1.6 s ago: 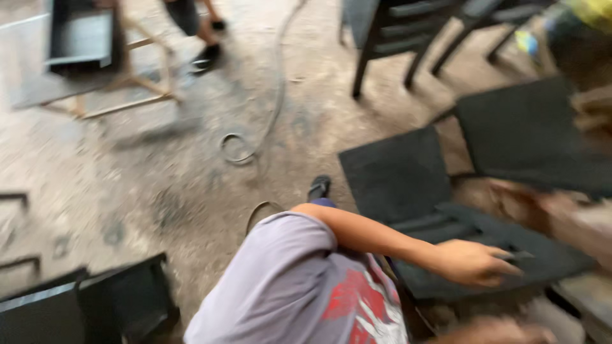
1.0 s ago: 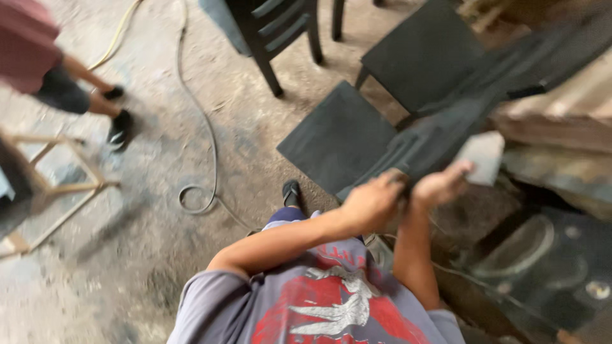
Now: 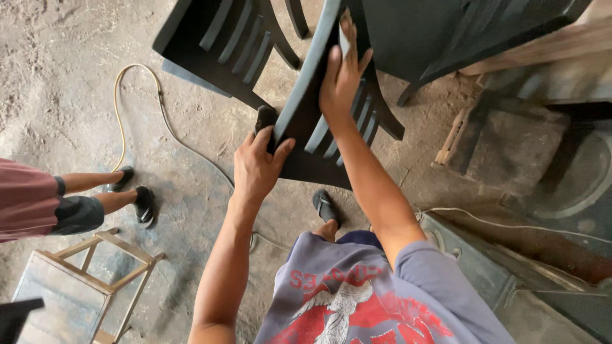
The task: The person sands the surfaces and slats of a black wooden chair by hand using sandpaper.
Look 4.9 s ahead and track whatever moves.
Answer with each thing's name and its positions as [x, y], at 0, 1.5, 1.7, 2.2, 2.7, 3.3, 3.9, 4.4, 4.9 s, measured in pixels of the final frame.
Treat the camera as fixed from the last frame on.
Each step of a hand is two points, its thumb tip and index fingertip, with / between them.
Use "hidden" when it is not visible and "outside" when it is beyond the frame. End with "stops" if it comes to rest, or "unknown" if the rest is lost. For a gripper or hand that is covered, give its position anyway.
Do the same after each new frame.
black wooden slat-back chair: [330, 105] [319, 103] [319, 102] [324, 94] [321, 101] [308, 96] [305, 123] [274, 116] [278, 130]
grey sandpaper sheet: [344, 38] [295, 95] [319, 61] [329, 43] [339, 31] [299, 59] [300, 156] [326, 165] [332, 174]
folded yellow-backed sandpaper: [266, 118] [245, 95] [246, 97] [254, 102] [257, 108] [241, 91] hidden hidden hidden
left hand: [292, 140]/[273, 127] [247, 104]/[251, 112] [251, 109]/[255, 115] [259, 110]/[260, 119] [261, 115]/[264, 123] [226, 106]/[257, 107] [252, 154]/[263, 148] [260, 163]/[260, 159] [319, 171]/[314, 168]
right hand: [338, 52]/[343, 22] [277, 121]/[287, 90] [302, 81]/[320, 59] [314, 74]/[323, 43] [328, 55]/[340, 21] [282, 83]/[295, 55] [280, 171]/[294, 154] [316, 168]/[315, 157] [325, 177]/[332, 173]

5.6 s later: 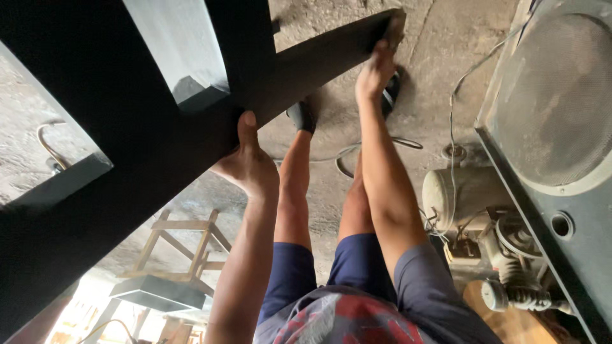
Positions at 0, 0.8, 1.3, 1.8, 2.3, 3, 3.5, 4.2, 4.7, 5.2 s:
black wooden slat-back chair: [143, 76] [110, 129] [36, 89] [83, 58] [103, 47] [31, 5] outside [50, 9] [22, 41] outside
grey sandpaper sheet: [393, 29] [308, 73] [186, 24] outside outside outside outside outside hidden hidden
folded yellow-backed sandpaper: hidden hidden hidden hidden hidden outside outside outside outside [186, 56]
left hand: [245, 112]/[218, 109] [232, 119]/[204, 117] [211, 115]/[193, 108] [220, 107]/[194, 109] [222, 104]/[188, 116] outside outside outside outside [221, 74]/[178, 21]
right hand: [376, 39]/[379, 26] [294, 100]/[300, 68] [192, 75]/[162, 16] outside outside outside outside outside unknown

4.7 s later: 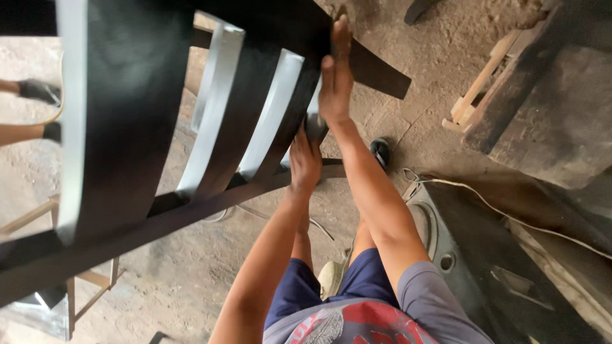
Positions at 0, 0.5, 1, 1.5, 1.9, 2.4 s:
black wooden slat-back chair: [229, 110] [190, 103] [149, 113] [137, 94] [154, 106] outside
grey sandpaper sheet: [339, 29] [270, 9] [243, 15] outside hidden outside
folded yellow-backed sandpaper: [315, 124] [292, 157] [186, 128] [209, 132] [224, 145] outside
left hand: [315, 136]/[302, 118] [300, 170]/[298, 148] [180, 155]/[156, 119] [210, 160]/[186, 124] [221, 171]/[209, 147] outside
right hand: [327, 59]/[338, 25] [257, 52]/outside [237, 50]/[253, 1] [170, 4]/outside unknown

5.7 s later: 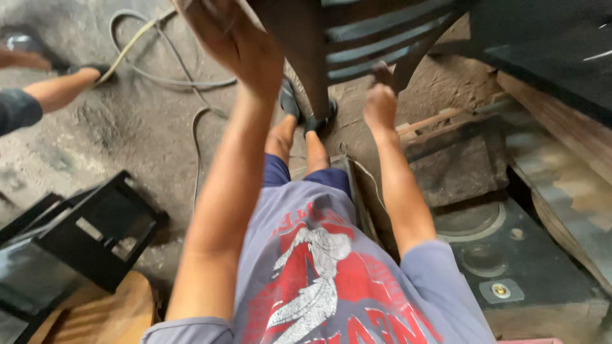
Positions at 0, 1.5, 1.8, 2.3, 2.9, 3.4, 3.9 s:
black wooden slat-back chair: [368, 33] outside outside outside [393, 18] [399, 40] [384, 70]
grey sandpaper sheet: [382, 75] [376, 63] [361, 29] [405, 27] outside outside [484, 56]
folded yellow-backed sandpaper: hidden [262, 19] [265, 31] [269, 33] [273, 49] [274, 57] [280, 25]
left hand: [222, 12]/outside [286, 22]/[253, 9] [290, 24]/[257, 10] [296, 31]/[267, 11] [302, 50]/[276, 29] [304, 48]/[265, 23] [323, 44]/[263, 9]
right hand: [373, 83]/[376, 72] [388, 74]/[371, 61] [382, 20]/[368, 5] [422, 14]/[406, 1] outside outside [492, 65]/[491, 31]

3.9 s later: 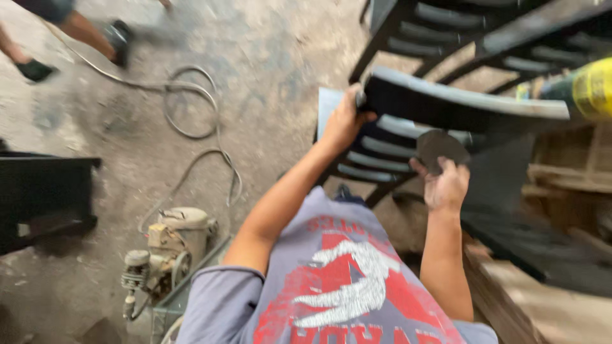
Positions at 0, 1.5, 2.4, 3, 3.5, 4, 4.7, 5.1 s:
black wooden slat-back chair: [397, 139] [397, 141] [386, 149] [378, 177] [359, 214] [356, 205] [322, 189] [306, 198]
grey sandpaper sheet: [442, 151] [531, 100] [492, 114] [436, 196] hidden hidden hidden hidden
folded yellow-backed sandpaper: [361, 96] [351, 104] [341, 120] [335, 170] [321, 136] [349, 124] [323, 95] [313, 105]
left hand: [373, 114]/[359, 86] [351, 113]/[349, 90] [352, 133]/[356, 121] [328, 169]/[340, 168] [321, 135]/[316, 139] [350, 120]/[351, 120] [325, 92]/[323, 97] [309, 103]/[306, 105]
right hand: [444, 155]/[446, 142] [526, 123]/[524, 90] [494, 126]/[486, 129] [416, 200]/[412, 209] [378, 260]/[378, 245] [367, 275]/[373, 254] [313, 267]/[317, 244] [297, 260]/[298, 232]

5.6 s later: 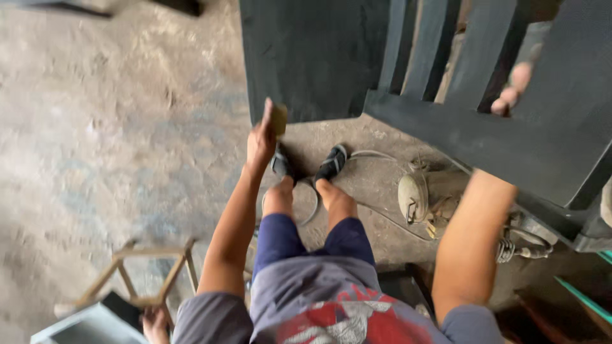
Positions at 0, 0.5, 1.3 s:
black wooden slat-back chair: [402, 57] [377, 48] [377, 48]
folded yellow-backed sandpaper: [277, 119] [280, 115] [276, 97]
left hand: [268, 128]/[268, 104] [282, 137]/[276, 115] [267, 95]/[275, 90]
right hand: [541, 95]/[511, 75] [454, 142]/[456, 122] [439, 120]/[440, 109]

